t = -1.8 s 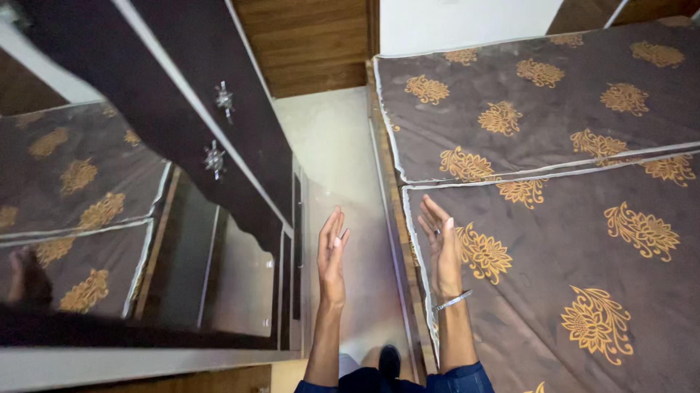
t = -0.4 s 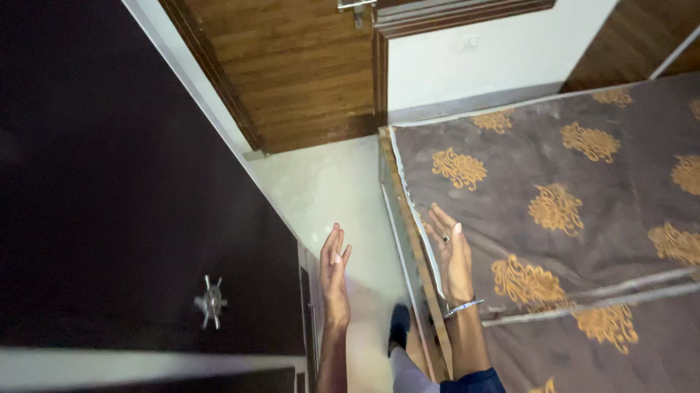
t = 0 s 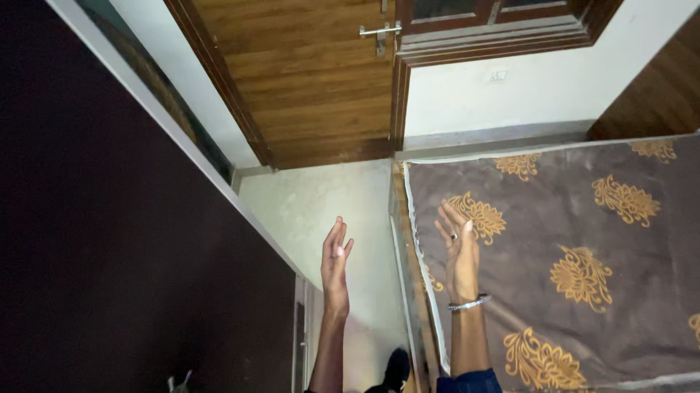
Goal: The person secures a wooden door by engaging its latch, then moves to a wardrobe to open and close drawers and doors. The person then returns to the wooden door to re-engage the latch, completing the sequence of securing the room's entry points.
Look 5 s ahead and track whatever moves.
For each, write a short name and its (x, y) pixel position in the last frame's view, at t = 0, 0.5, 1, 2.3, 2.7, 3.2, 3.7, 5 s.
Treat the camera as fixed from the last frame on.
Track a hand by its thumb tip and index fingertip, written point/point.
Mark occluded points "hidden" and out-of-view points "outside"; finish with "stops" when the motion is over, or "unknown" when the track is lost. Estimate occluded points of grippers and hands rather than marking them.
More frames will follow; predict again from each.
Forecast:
metal sliding bolt latch: (381, 32) (381, 32) (381, 32) (381, 32) (381, 32) (318, 29) (317, 32) (316, 24)
left hand: (338, 245)/(338, 221) (333, 183)/(330, 167) (317, 118)/(317, 107) (312, 49)/(308, 37) (324, 39)/(327, 29) (355, 51)/(359, 45) (343, 46)/(350, 38) (351, 60)/(355, 46)
right hand: (470, 221)/(447, 204) (440, 152)/(420, 146) (412, 95)/(399, 94) (357, 53)/(363, 48) (355, 83)/(365, 74) (357, 100)/(365, 86) (357, 105)/(360, 89) (354, 101)/(361, 96)

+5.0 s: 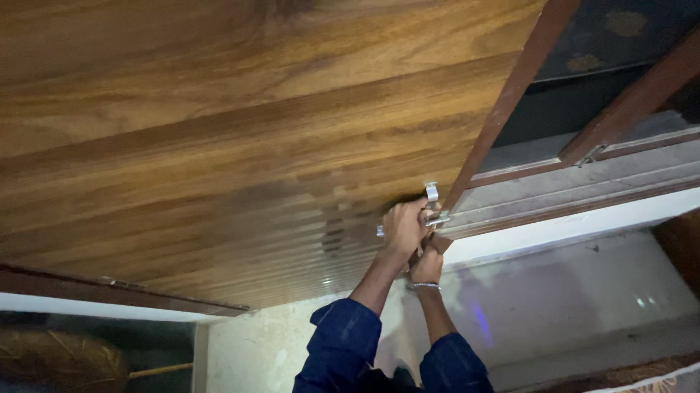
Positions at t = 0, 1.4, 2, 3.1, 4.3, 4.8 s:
left hand: (430, 224)/(435, 206) (439, 220)/(434, 212) (440, 210)/(434, 209) (426, 213)/(435, 201) (445, 183)/(460, 193) (443, 186)/(458, 195)
right hand: (415, 247)/(421, 239) (413, 251)/(418, 243) (414, 248)/(419, 247) (409, 243)/(419, 236) (417, 235)/(435, 222) (418, 241)/(430, 233)

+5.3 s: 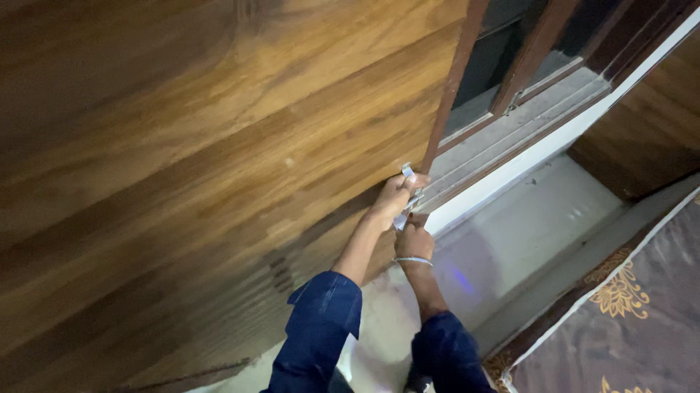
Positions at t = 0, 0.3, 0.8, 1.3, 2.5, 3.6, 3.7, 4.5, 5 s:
metal sliding bolt latch: (400, 216) (401, 220) (397, 222) (399, 222) (391, 205) (393, 210) (394, 211) (390, 211) (386, 211)
left hand: (414, 175)/(428, 180) (420, 179)/(432, 180) (418, 177)/(429, 178) (419, 179)/(430, 181) (408, 161)/(420, 164) (413, 167)/(425, 170) (411, 167)/(423, 171) (407, 168)/(420, 170) (400, 168)/(413, 171)
right hand: (397, 233)/(408, 232) (396, 237)/(406, 230) (395, 238)/(407, 237) (390, 237)/(405, 226) (383, 222)/(397, 210) (387, 226)/(397, 220) stops

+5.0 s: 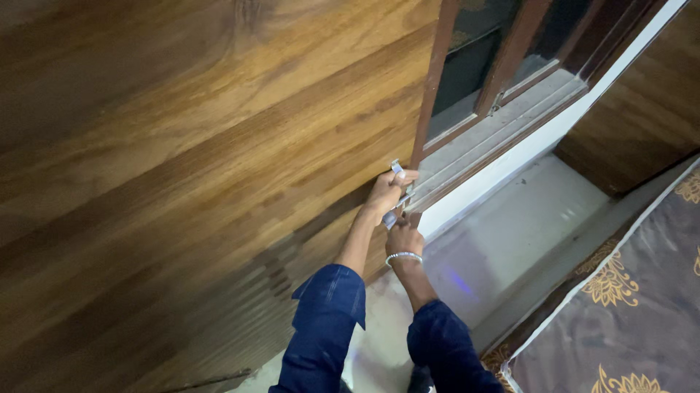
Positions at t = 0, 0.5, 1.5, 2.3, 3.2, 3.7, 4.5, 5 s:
brown wooden door: (224, 175) (224, 175) (224, 175) (224, 175) (224, 175) (243, 150) (217, 144) (224, 159)
metal sliding bolt latch: (389, 215) (389, 218) (389, 219) (383, 218) (373, 220) (372, 213) (359, 209) (361, 251)
left hand: (403, 173)/(416, 176) (404, 174)/(419, 177) (403, 175)/(417, 180) (401, 170)/(415, 177) (402, 180)/(414, 175) (402, 179)/(412, 173) (394, 177)/(404, 169) (374, 182)/(385, 188)
right hand: (391, 234)/(400, 225) (387, 238)/(402, 225) (392, 236)/(401, 229) (382, 238)/(398, 223) (377, 240)/(386, 231) (377, 236)/(382, 230) (373, 235)/(377, 226) (395, 195)/(397, 185)

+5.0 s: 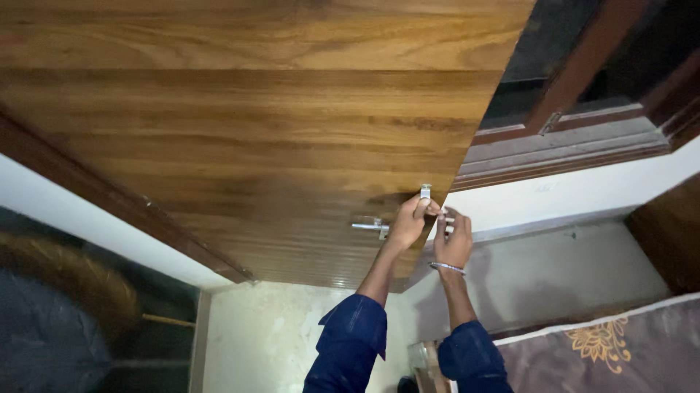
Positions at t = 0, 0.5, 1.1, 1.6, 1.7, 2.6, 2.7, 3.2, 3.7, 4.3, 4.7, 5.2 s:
brown wooden door: (295, 126) (308, 133) (316, 143) (317, 160) (319, 162) (301, 200) (293, 204) (221, 249) (105, 303) (21, 295) outside (7, 309)
left hand: (426, 197)/(435, 207) (416, 197)/(424, 203) (414, 216)/(422, 221) (401, 236)/(408, 235) (396, 240)/(401, 238) (344, 292)/(347, 281) (334, 297)/(338, 286) (259, 347)/(260, 330) outside/(186, 382) outside outside outside
right hand: (442, 217)/(448, 209) (436, 198)/(446, 188) (434, 219)/(443, 204) (427, 240)/(430, 226) (432, 230)/(427, 239) (368, 242)/(363, 243) (361, 251)/(358, 248) (291, 298)/(287, 298) (221, 343)/(223, 355) (160, 347)/(165, 356) (111, 364)/(117, 368) outside

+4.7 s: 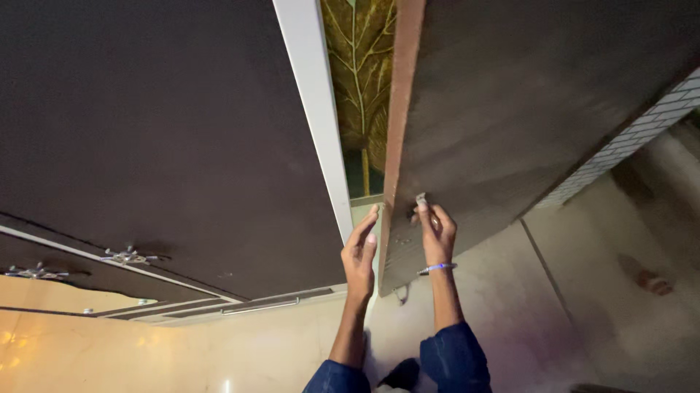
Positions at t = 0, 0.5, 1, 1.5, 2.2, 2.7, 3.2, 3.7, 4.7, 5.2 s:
brown wooden door: (492, 126) (475, 126) (463, 137) stops
left hand: (374, 236)/(376, 216) (378, 225)/(375, 201) (372, 217)/(368, 194) (374, 224)/(372, 199) (370, 228)/(376, 204) (367, 248)/(382, 227) (353, 263)/(367, 238) (335, 265)/(355, 240) (205, 305)/(232, 272) (96, 325)/(114, 281)
right hand: (423, 205)/(417, 209) (389, 183)/(390, 175) (401, 196)/(397, 186) (428, 221)/(414, 209) (445, 239)/(433, 223) (445, 276)/(441, 257) (419, 279)/(413, 262) (415, 279)/(409, 263) (263, 296)/(271, 284) (190, 282)/(211, 265)

